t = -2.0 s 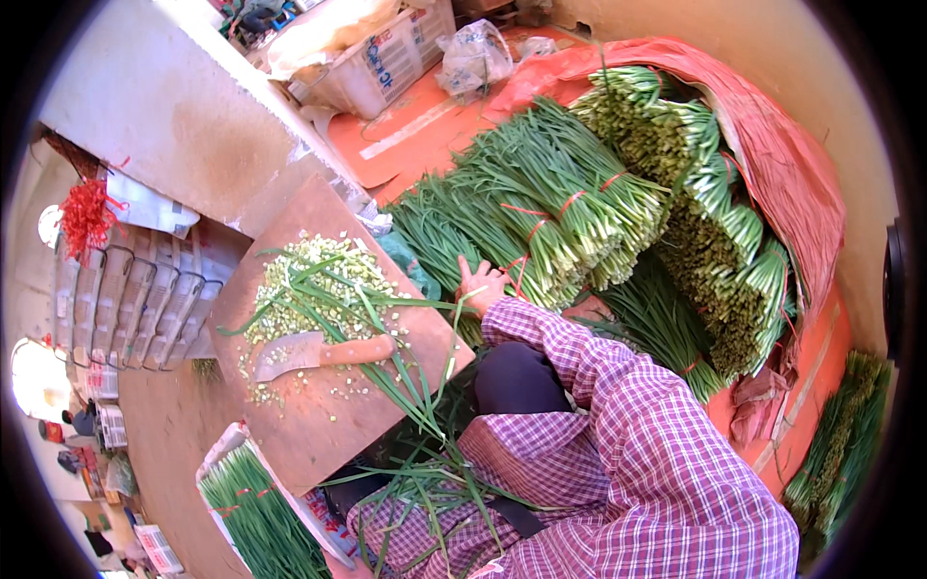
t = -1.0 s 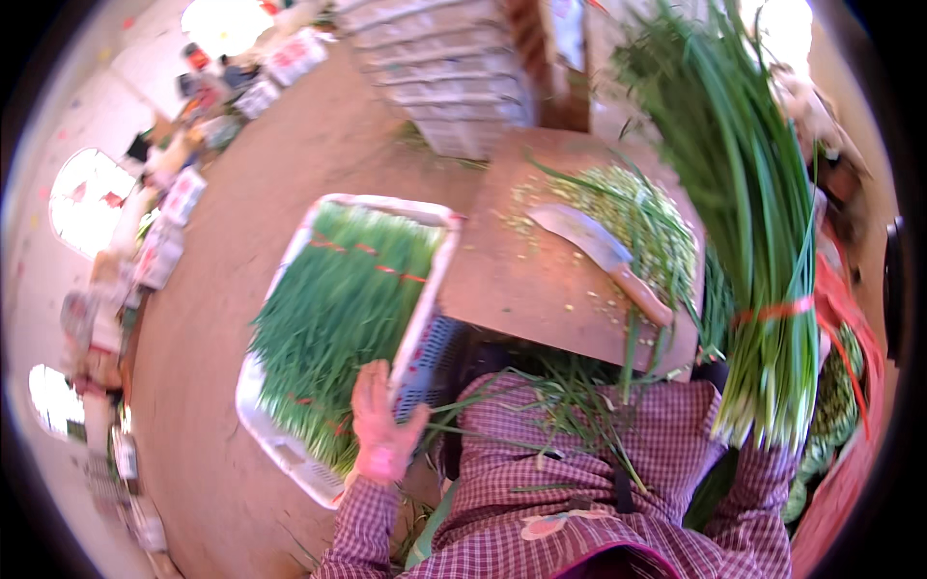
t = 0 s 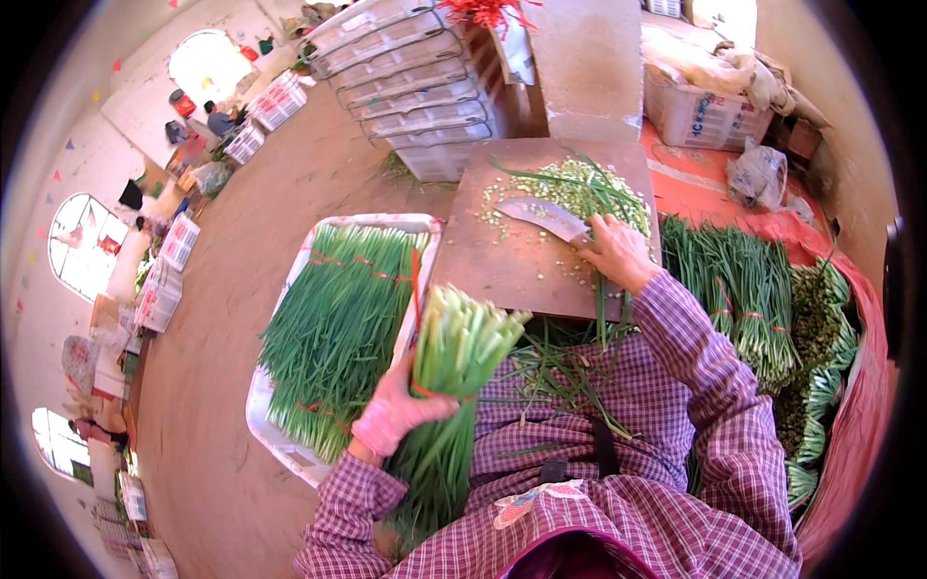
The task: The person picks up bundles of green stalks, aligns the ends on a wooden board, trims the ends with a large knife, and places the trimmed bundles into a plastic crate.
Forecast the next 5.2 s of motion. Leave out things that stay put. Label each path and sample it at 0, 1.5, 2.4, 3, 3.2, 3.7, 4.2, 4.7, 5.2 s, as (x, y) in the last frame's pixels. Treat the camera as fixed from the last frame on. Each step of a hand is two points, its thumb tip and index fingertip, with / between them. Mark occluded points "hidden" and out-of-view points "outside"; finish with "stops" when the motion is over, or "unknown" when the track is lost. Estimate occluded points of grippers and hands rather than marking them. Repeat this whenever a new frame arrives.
bundle of green stalks with red tie: (439, 405) (478, 319) (454, 312) (454, 314) (452, 312) (450, 310) (464, 332) (500, 330) (527, 251)
large knife with wooden handle: (568, 229) (560, 241) (561, 257) (548, 248) (551, 250) (529, 250) (550, 235) (570, 239) (570, 239)
left hand: (458, 409)/(435, 349) (518, 291)/(480, 249) (521, 291)/(486, 246) (523, 294)/(490, 249) (522, 294)/(492, 248) (515, 293)/(483, 244) (483, 323)/(459, 274) (513, 378)/(453, 314) (461, 483)/(471, 447)
right hand: (581, 251)/(587, 229) (581, 283)/(593, 267) (587, 295)/(596, 280) (570, 279)/(574, 267) (569, 276)/(574, 263) (545, 275)/(549, 265) (551, 266)/(563, 239) (516, 305)/(523, 272) (583, 213)/(577, 161)

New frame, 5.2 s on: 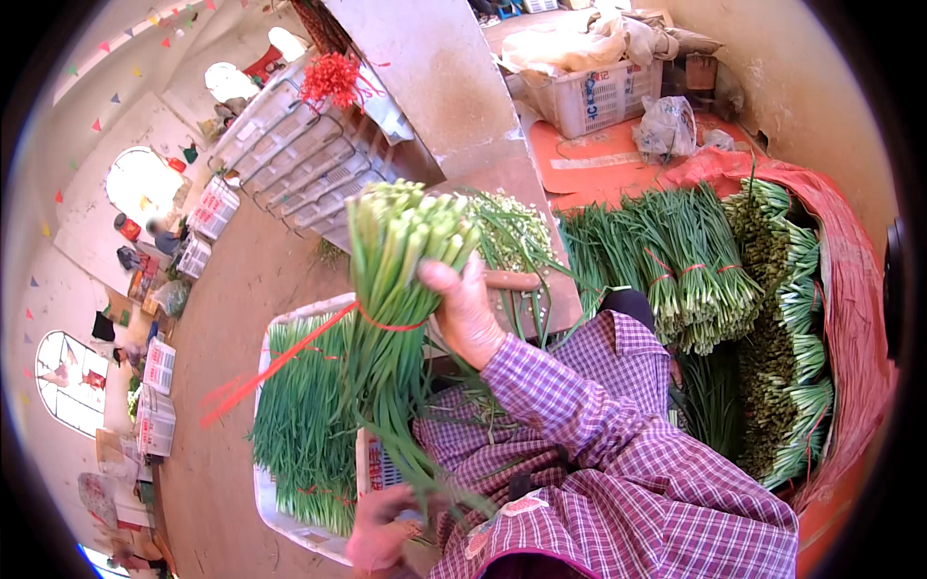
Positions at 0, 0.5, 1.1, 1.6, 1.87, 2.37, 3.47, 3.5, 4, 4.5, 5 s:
bundle of green stalks with red tie: (398, 311) (375, 348) (314, 497) (336, 434) (340, 413) (322, 438) (307, 432) (306, 432) (325, 435) (340, 449) (356, 455)
clump of loose green leaf scraps: (500, 384) (500, 384) (500, 384) (500, 384) (500, 384) (500, 384) (496, 386) (489, 384) (483, 369) hidden hidden
left hand: (424, 518)/(430, 486) (330, 451)/(433, 387) (314, 546)/(318, 490) (376, 502)/(349, 474) (343, 479)/(340, 458) (336, 494)/(334, 477) (311, 501)/(319, 483) (315, 497)/(323, 480) (355, 496)/(351, 494) (373, 528)/(364, 514) (380, 527)/(373, 514)
right hand: (423, 266)/(429, 212) (390, 396)/(399, 261) (462, 538)/(434, 555) (375, 454)/(351, 411) (376, 387)/(361, 373) (432, 322)/(426, 318) (482, 359)/(484, 341) (483, 360)/(486, 341) (457, 421)/(452, 406) (311, 360)/(318, 337) (352, 232)/(358, 226)

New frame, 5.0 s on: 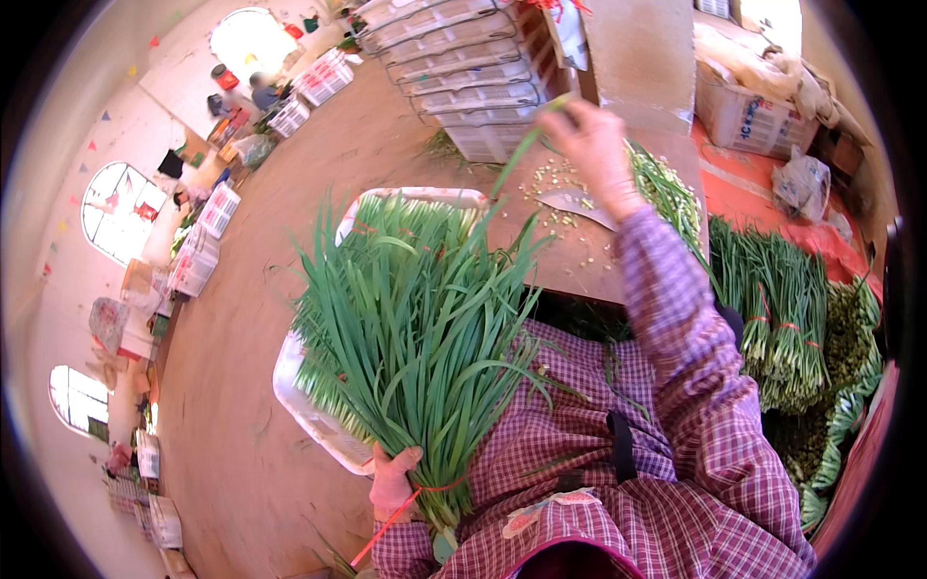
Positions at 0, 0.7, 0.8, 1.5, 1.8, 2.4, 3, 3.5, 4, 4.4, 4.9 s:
bundle of green stalks with red tie: (420, 362) (434, 271) (490, 277) (471, 330) (461, 366) (481, 363) (476, 368) (478, 373) (483, 373) (484, 374) (489, 367)
left hand: (413, 449)/(409, 431) (456, 355)/(415, 323) (478, 359)/(435, 313) (452, 403)/(449, 370) (457, 415)/(447, 387) (455, 401)/(456, 401) (453, 405)/(453, 407) (455, 406)/(455, 405) (472, 408)/(461, 392) (463, 404)/(452, 393) (463, 400)/(453, 391)
right hand: (536, 125)/(538, 122) (470, 415)/(476, 340) (463, 388)/(464, 332) (482, 419)/(467, 385) (594, 286)/(595, 268) (490, 399)/(477, 389) (488, 391)/(489, 381) (485, 392)/(497, 382) (487, 399)/(498, 390) (480, 421)/(489, 408) (464, 464)/(467, 445)

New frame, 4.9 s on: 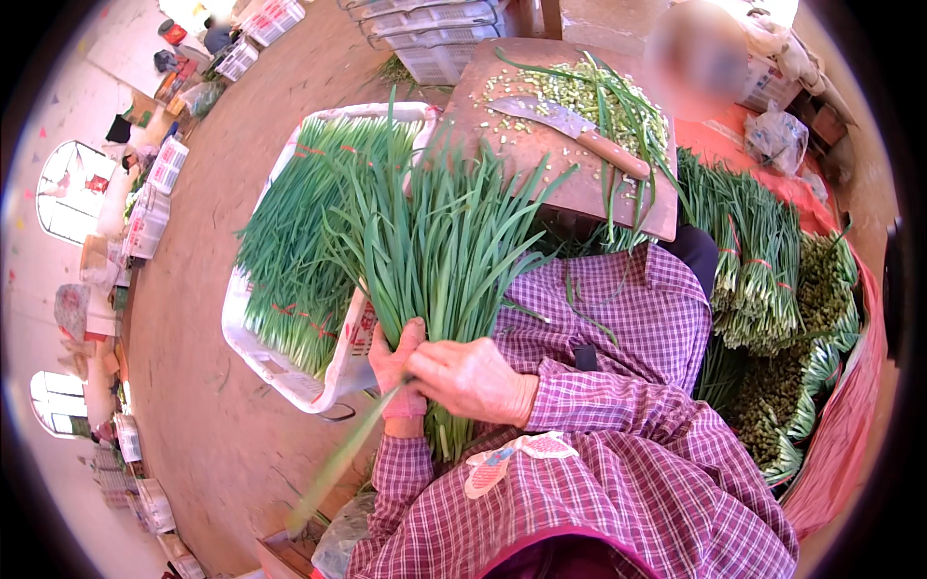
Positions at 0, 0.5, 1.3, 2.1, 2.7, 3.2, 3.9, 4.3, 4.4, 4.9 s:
bundle of green stalks with red tie: (439, 282) (436, 295) (438, 298) (314, 323) (304, 312) (382, 325) (405, 314) (399, 322) (394, 327) (403, 323)
left hand: (412, 319)/(401, 311) (410, 326)/(401, 313) (406, 328)/(401, 316) (284, 303)/(315, 274) (288, 347)/(257, 285) (324, 333)/(328, 279) (367, 323)/(365, 279) (357, 319)/(358, 292) (351, 316)/(353, 294) (375, 309)/(371, 287)
right hand: (414, 390)/(416, 367) (574, 189)/(544, 191) (527, 146)/(538, 143) (369, 341)/(277, 297) (294, 335)/(301, 244) (362, 159)/(355, 131) (347, 221)/(333, 204) unknown

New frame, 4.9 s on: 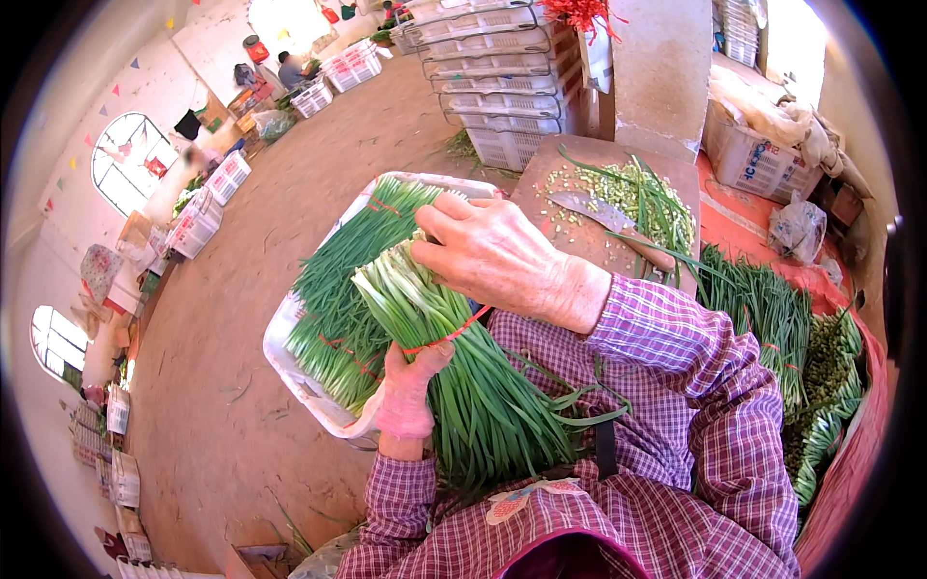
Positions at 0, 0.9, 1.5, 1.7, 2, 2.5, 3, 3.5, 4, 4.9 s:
bundle of green stalks with red tie: (461, 365) (472, 368) (469, 364) (475, 364) (476, 361) (483, 360) (490, 362) (476, 363) (453, 368) (452, 375)
left hand: (442, 347)/(437, 330) (450, 336)/(440, 318) (438, 332)/(435, 316) (443, 331)/(439, 315) (454, 332)/(445, 316) (462, 326)/(459, 318) (466, 327)/(462, 313) (453, 328)/(459, 318) (420, 347)/(424, 338) (416, 350)/(415, 342)
right hand: (445, 268)/(446, 257) (441, 300)/(463, 280) (457, 289)/(455, 267) (469, 294)/(458, 270) (471, 293)/(460, 279) (477, 283)/(475, 274) (484, 285)/(484, 279) (476, 158)/(470, 150) (530, 183)/(526, 168) outside

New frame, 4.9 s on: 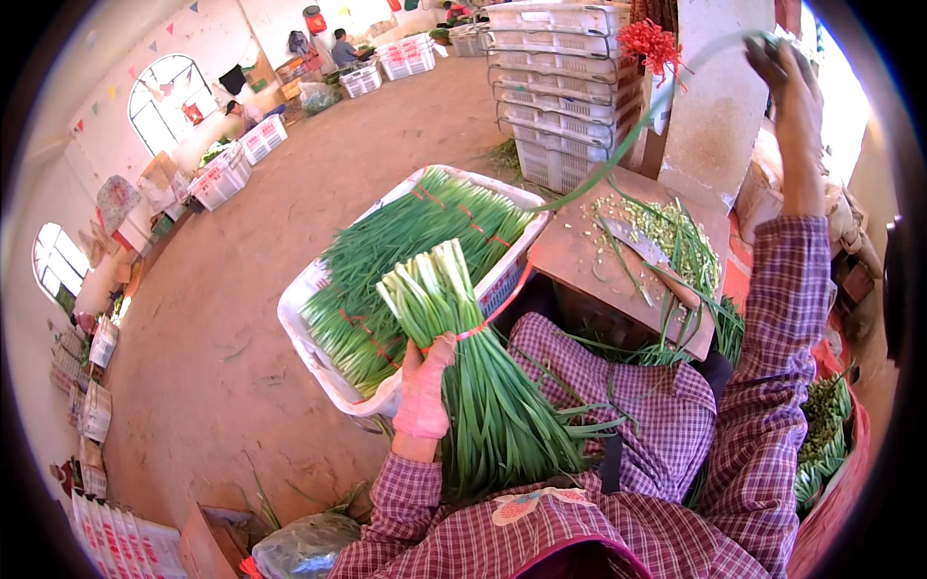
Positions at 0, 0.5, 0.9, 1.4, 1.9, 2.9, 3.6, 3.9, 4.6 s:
bundle of green stalks with red tie: (475, 369) (492, 370) (491, 373) (496, 370) (490, 369) (496, 371) (488, 365) (495, 367) (496, 366)
left hand: (446, 339)/(443, 331) (473, 344)/(461, 330) (472, 345)/(460, 330) (482, 345)/(468, 327) (470, 340)/(462, 329) (476, 342)/(462, 324) (468, 344)/(460, 329) (479, 343)/(468, 328) (486, 339)/(473, 328)
right hand: (777, 45)/(760, 36) (474, 243)/(488, 208) (496, 255)/(485, 234) (505, 287)/(501, 277) (593, 125)/(591, 115) (493, 295)/(500, 282) (566, 200)/(553, 187) (509, 259)/(511, 247) (506, 261)/(513, 245)

